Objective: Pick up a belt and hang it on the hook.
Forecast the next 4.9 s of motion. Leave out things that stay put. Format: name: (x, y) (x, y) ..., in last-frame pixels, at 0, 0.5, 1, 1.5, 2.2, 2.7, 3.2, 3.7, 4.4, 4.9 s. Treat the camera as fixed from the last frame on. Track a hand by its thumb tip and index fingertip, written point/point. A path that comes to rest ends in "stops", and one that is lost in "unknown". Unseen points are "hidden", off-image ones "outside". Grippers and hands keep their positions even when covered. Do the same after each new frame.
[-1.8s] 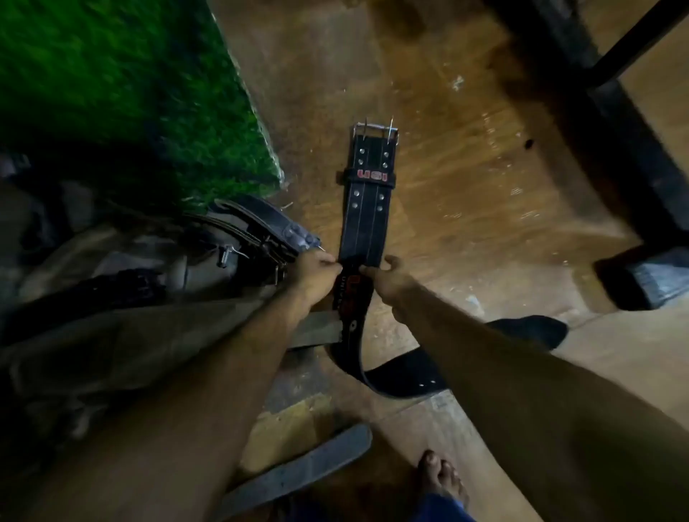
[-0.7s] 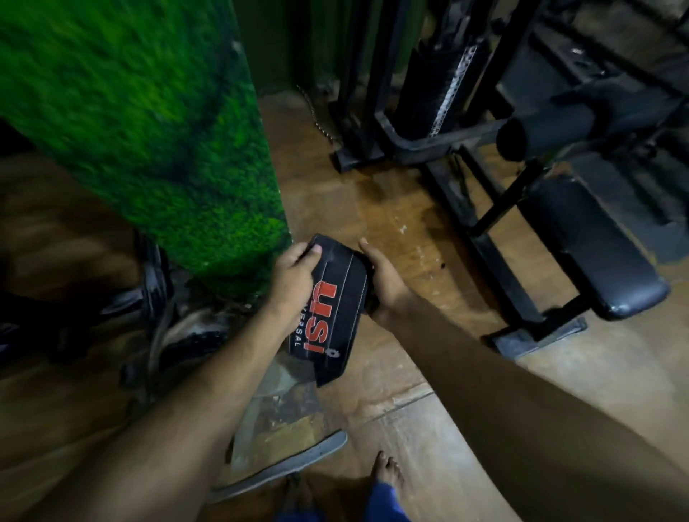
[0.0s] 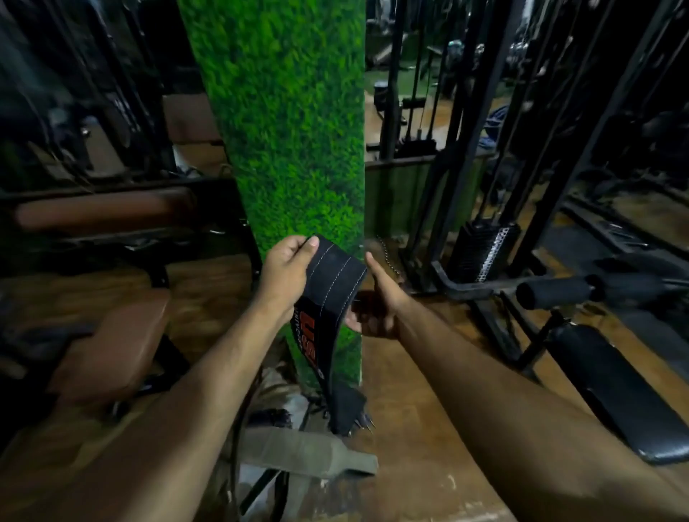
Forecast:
black USI weightlifting belt: (321, 328) (264, 339) (257, 255) (271, 196) (271, 195) (278, 186) (271, 205) (267, 216) (234, 206) (230, 251)
left hand: (316, 244)/(319, 255) (234, 227)/(240, 250) (240, 113)/(246, 164) (236, 85)/(247, 135) (237, 177)/(227, 212) outside outside/(144, 10) outside/(100, 6) (68, 3)/(94, 38) (179, 64)/(185, 52)
right hand: (364, 253)/(345, 292) (275, 226)/(286, 215) (284, 51)/(297, 40) outside outside outside (233, 146)/(259, 160) (198, 86)/(243, 119) (210, 79)/(228, 115) outside

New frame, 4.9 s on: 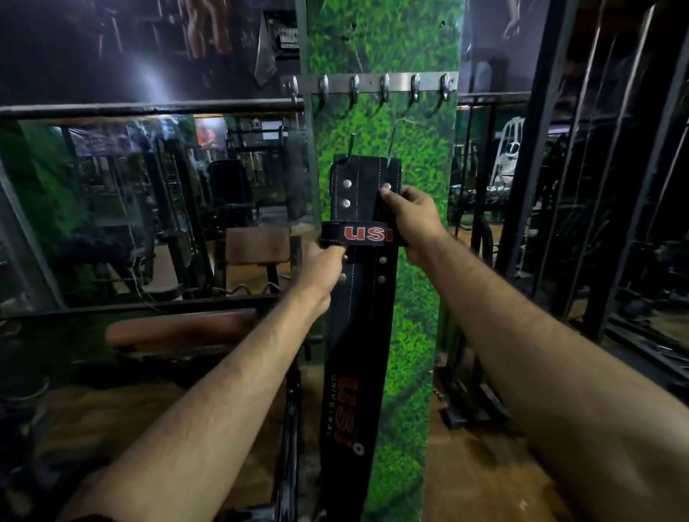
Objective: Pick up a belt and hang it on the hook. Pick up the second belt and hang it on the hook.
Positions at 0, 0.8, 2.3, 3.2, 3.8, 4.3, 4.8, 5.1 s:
black USI weightlifting belt: (353, 382) (452, 319) (449, 278) (438, 350) (443, 297) stops
left hand: (351, 246)/(358, 239) (424, 141)/(429, 152) (428, 284)/(430, 286) (416, 421)/(407, 427) outside outside outside outside
right hand: (380, 191)/(377, 194) (474, 141)/(477, 155) (438, 283)/(436, 286) (418, 422)/(429, 436) outside outside outside outside

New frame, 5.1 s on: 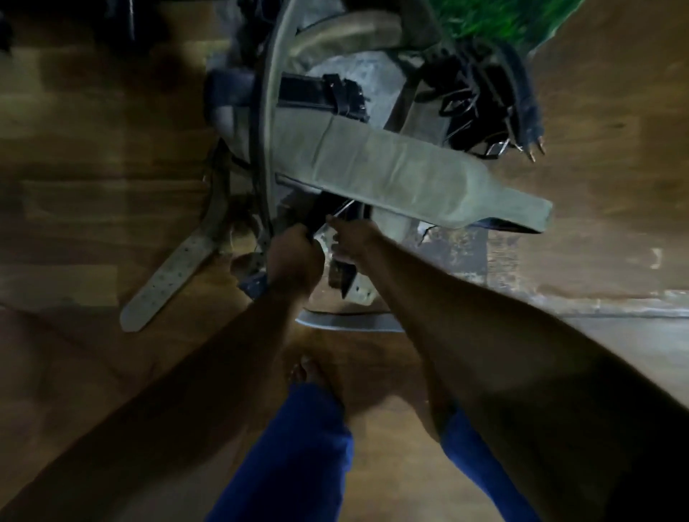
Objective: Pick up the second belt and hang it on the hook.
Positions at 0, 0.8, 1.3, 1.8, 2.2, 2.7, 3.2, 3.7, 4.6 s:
black leather belt with white stitching: (323, 210) (404, 245) hidden hidden hidden hidden hidden hidden hidden
left hand: (310, 240)/(309, 243) (336, 227)/(342, 212) unknown
right hand: (330, 220)/(326, 230) (452, 183)/(446, 192) unknown

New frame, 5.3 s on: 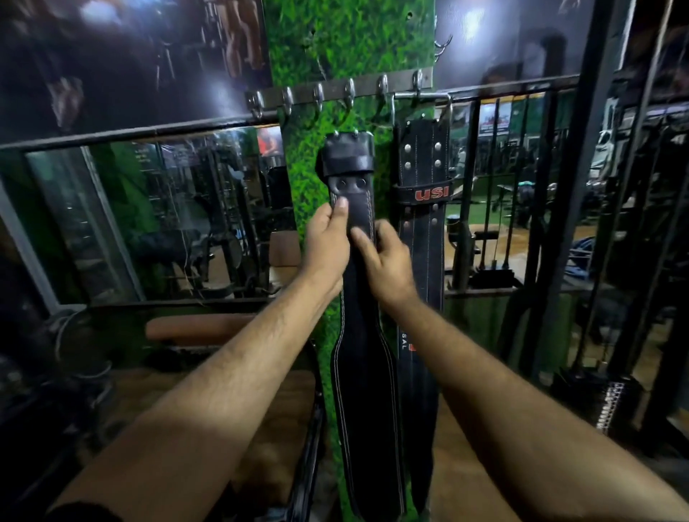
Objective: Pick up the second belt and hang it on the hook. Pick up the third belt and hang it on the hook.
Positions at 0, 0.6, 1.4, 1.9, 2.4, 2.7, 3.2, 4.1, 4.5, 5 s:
black leather belt with white stitching: (366, 377) (354, 347) (344, 379) (367, 362) (395, 336) (399, 321) (373, 308) (404, 328) (397, 326) (410, 366)
left hand: (346, 199)/(356, 210) (308, 177)/(324, 183) (338, 208)/(335, 211) (329, 175)/(328, 174) (345, 144)/(355, 155) (359, 123)/(368, 137) (367, 111)/(362, 132) (391, 276)/(387, 279) (384, 372)/(383, 362) (389, 435)/(379, 431)
right hand: (356, 230)/(364, 246) (315, 246)/(324, 258) (365, 218)/(364, 221) (357, 195)/(360, 196) (350, 180)/(368, 179) (366, 153)/(381, 136) (373, 132)/(385, 126) (388, 286)/(393, 293) (390, 363)/(392, 361) (389, 425)/(400, 444)

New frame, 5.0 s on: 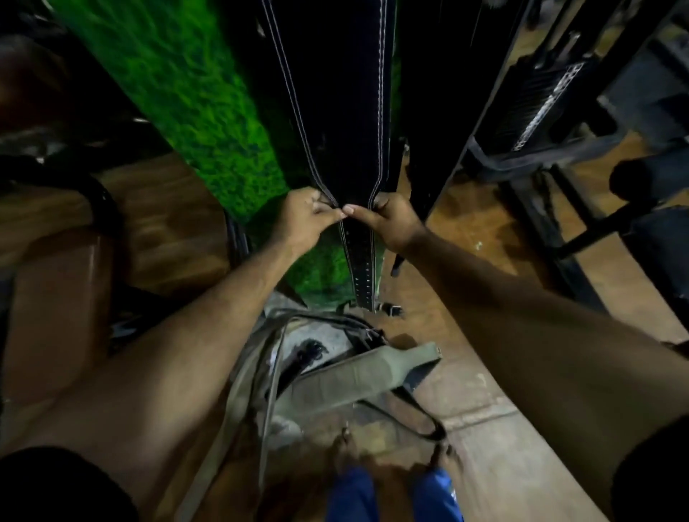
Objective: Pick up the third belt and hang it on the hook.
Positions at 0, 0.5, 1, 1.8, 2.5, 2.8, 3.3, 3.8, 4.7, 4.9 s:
black leather belt with white stitching: (339, 97) outside stops
black contoured leather belt: hidden hidden hidden (329, 324) (325, 391) (309, 414) (317, 400) (290, 510) hidden hidden
left hand: (342, 216)/(326, 216) (339, 315)/(338, 328) (330, 395)/(335, 398) (316, 331)/(315, 329) (335, 354)/(334, 350) (335, 349)/(335, 348) (316, 355)/(316, 358) (255, 320)/(263, 328) unknown
right hand: (342, 204)/(359, 221) (366, 321)/(379, 320) (349, 366)/(347, 371) (335, 332)/(333, 335) (355, 349)/(352, 347) (356, 346)/(349, 345) (346, 338)/(331, 344) (281, 274)/(273, 278) unknown

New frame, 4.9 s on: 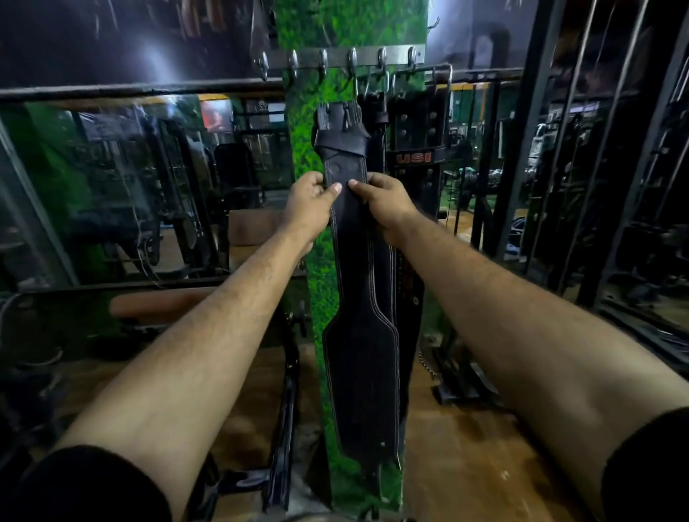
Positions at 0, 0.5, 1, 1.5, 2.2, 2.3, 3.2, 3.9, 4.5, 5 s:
black contoured leather belt: (360, 339) (357, 319) (329, 294) (336, 270) (339, 291) (333, 291) (341, 276) (352, 299) (316, 300) (282, 273)
left hand: (340, 183)/(333, 185) (338, 146)/(327, 139) (326, 122)/(325, 125) (303, 96)/(298, 102) (313, 123)/(307, 126) (313, 119)/(311, 125) (343, 240)/(337, 233) (346, 292)/(338, 288) (274, 113)/(283, 128) (261, 103)/(268, 110)
right hand: (350, 186)/(348, 187) (353, 159)/(351, 163) (324, 158)/(335, 175) (327, 263)/(350, 266) (332, 277)/(350, 272) (322, 211)/(341, 223) (336, 109)/(334, 126) (363, 133)/(353, 147) (293, 152)/(303, 165) (283, 107)/(285, 123)

